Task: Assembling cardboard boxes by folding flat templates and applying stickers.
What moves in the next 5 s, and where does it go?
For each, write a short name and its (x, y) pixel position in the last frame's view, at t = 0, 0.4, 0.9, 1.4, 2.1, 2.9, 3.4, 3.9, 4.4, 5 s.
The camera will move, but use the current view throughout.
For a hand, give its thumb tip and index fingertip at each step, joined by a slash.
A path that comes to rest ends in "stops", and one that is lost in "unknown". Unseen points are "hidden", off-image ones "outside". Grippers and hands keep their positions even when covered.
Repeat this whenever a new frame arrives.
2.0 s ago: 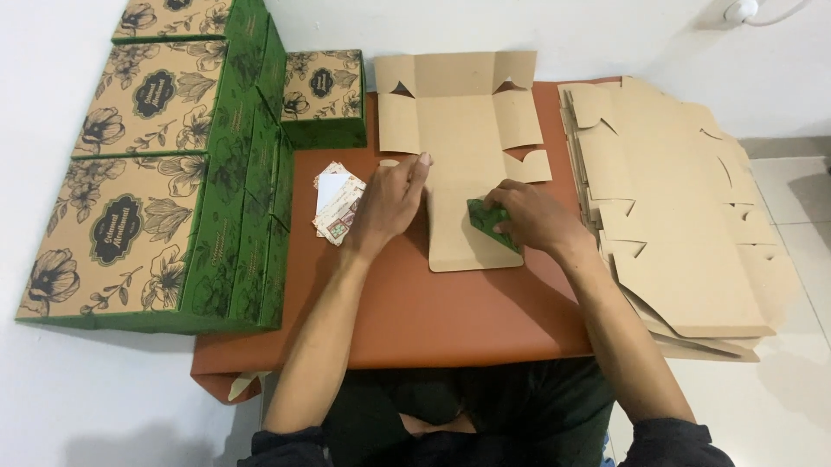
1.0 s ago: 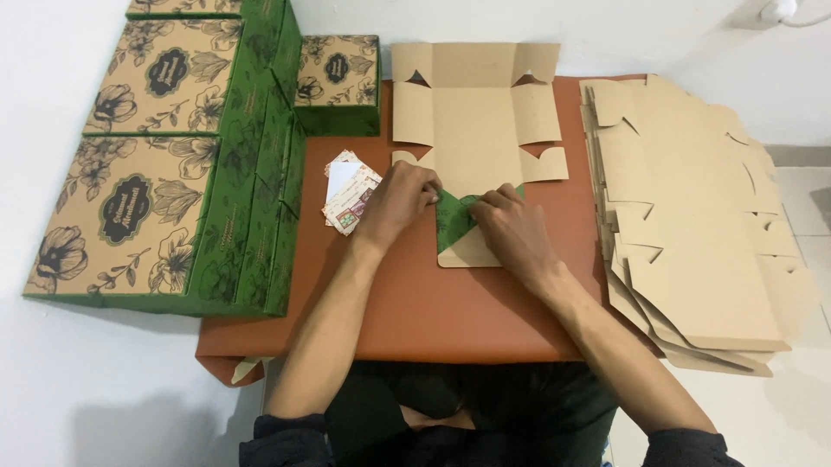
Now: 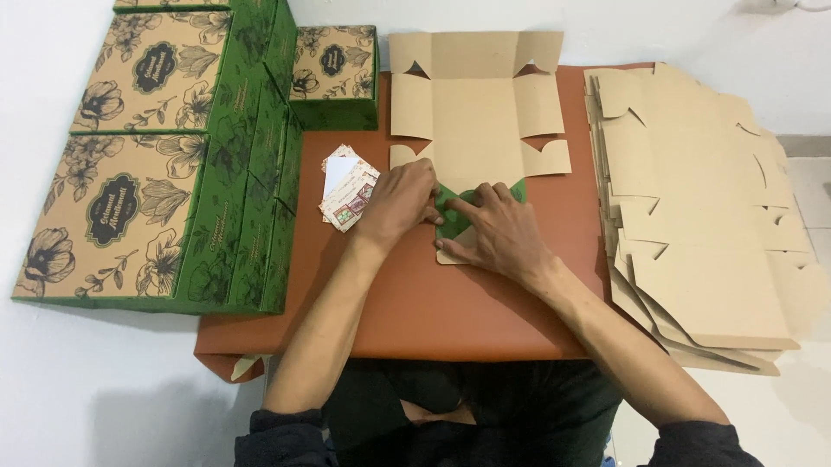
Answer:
left hand: (440, 220)/(430, 196) (430, 233)/(425, 210) (432, 238)/(422, 210) (431, 244)/(426, 209) (450, 224)/(441, 201) (452, 255)/(448, 236) (449, 252)/(449, 230) stops
right hand: (441, 238)/(453, 206) (439, 241)/(454, 195) (437, 243)/(448, 187) (438, 248)/(452, 189) (522, 206)/(507, 167) (495, 260)/(506, 239) (480, 246)/(492, 232) (478, 244)/(486, 234) (492, 240)/(483, 226) (514, 236)/(488, 230)

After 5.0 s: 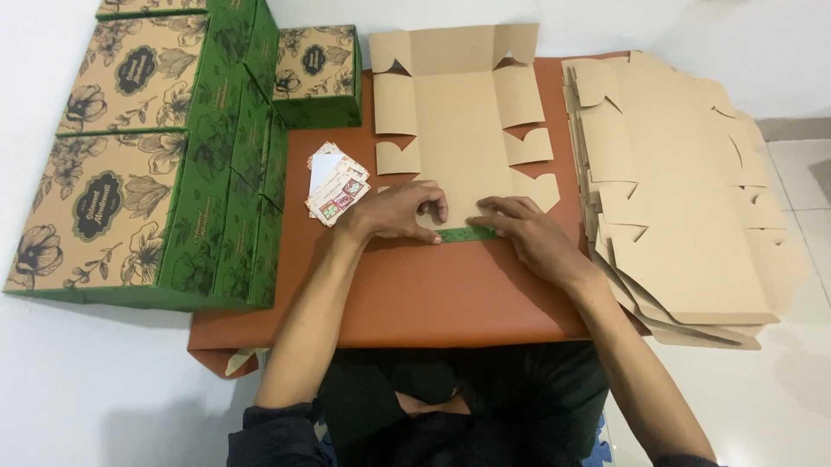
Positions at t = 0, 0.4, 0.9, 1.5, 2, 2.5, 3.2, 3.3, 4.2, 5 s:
left hand: (434, 244)/(435, 222) (458, 214)/(464, 184) (456, 214)/(462, 184) (463, 196)/(475, 159) (462, 195)/(467, 169) (458, 198)/(462, 174) (459, 198)/(465, 172) (459, 197)/(466, 171) (392, 152)/(374, 140) (417, 158)/(423, 150)
right hand: (498, 228)/(473, 224) (485, 221)/(471, 216) (496, 176)/(529, 127) (508, 158)/(493, 134) (508, 158)/(497, 141) (507, 155)/(494, 149) (506, 167)/(495, 158) (507, 166)/(498, 153) (469, 164)/(469, 158) (459, 166)/(457, 157)

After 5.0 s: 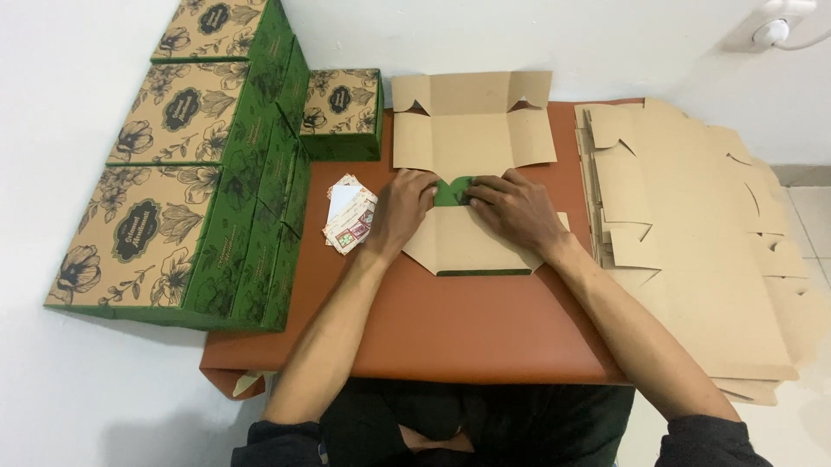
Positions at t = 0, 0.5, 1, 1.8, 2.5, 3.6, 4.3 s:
cardboard box template with green floral print: (474, 173) (477, 172) (473, 173) (474, 171) (478, 169) (488, 141) (476, 167)
left hand: (432, 190)/(439, 183) (439, 200)/(440, 183) (438, 198)/(446, 178) (447, 207)/(445, 156) (456, 263)/(466, 240) (431, 159)/(375, 122) (435, 189)/(395, 125)
right hand: (474, 200)/(472, 192) (474, 201)/(474, 191) (476, 204)/(473, 191) (476, 208)/(473, 176) (535, 176)/(522, 177) (542, 149)/(543, 147) (525, 165)/(543, 147)

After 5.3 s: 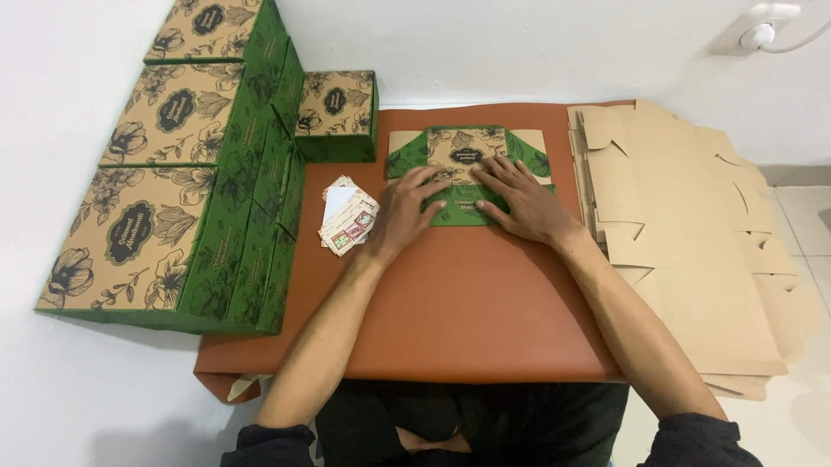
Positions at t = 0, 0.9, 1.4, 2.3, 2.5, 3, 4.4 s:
left hand: (443, 203)/(452, 185) (461, 214)/(455, 177) (449, 211)/(446, 173) (442, 189)/(405, 151) (442, 193)/(408, 142) (420, 172)/(394, 128) (448, 224)/(455, 191)
right hand: (478, 201)/(472, 169) (470, 218)/(473, 174) (478, 202)/(472, 171) (503, 181)/(530, 139) (502, 182)/(529, 127) (515, 171)/(544, 130) (486, 207)/(482, 182)

